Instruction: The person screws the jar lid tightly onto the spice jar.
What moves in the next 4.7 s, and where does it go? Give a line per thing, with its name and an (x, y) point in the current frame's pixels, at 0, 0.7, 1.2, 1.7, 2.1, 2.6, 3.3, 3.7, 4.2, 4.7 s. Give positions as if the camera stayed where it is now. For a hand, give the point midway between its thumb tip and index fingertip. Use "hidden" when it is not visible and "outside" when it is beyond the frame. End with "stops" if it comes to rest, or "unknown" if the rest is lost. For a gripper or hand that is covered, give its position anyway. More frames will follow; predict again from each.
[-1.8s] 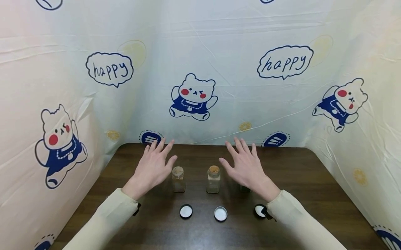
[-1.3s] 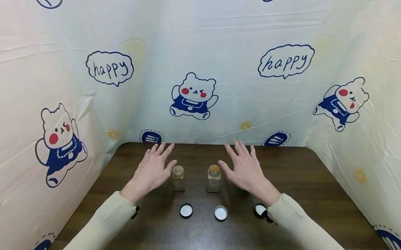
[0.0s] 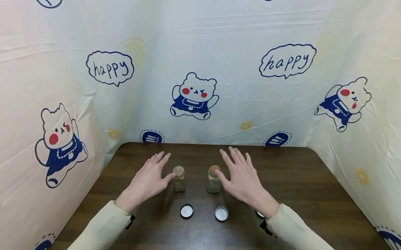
left hand: (165, 164) (165, 172) (166, 177) (168, 179) (169, 179) (171, 179) (172, 182) stops
right hand: (212, 160) (209, 166) (207, 169) (199, 179) (195, 182) (189, 191) (182, 205) (181, 211) stops

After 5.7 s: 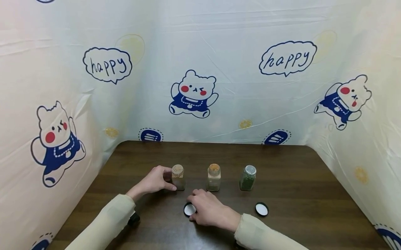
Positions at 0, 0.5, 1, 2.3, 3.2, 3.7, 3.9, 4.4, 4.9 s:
black jar lid with white lining: (190, 210) (192, 208) (193, 204) (193, 195) (192, 190) (191, 187) (191, 186) (191, 184) (190, 181)
right hand: (183, 213) (185, 212) (186, 207) (185, 197) (185, 190) (183, 188) (183, 187) (183, 184) (182, 181)

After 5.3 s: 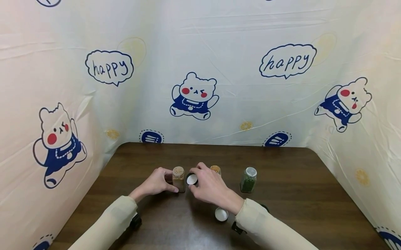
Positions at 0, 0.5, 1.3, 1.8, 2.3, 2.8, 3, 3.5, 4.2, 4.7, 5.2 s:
black jar lid with white lining: (192, 179) (192, 177) (189, 176) (188, 175) (188, 174) (188, 172) (187, 171) (186, 169) (183, 168) (180, 169) (179, 171)
right hand: (183, 179) (184, 177) (182, 175) (181, 175) (179, 170) (178, 169) (177, 168) (176, 167) (173, 168) (171, 171) (170, 171)

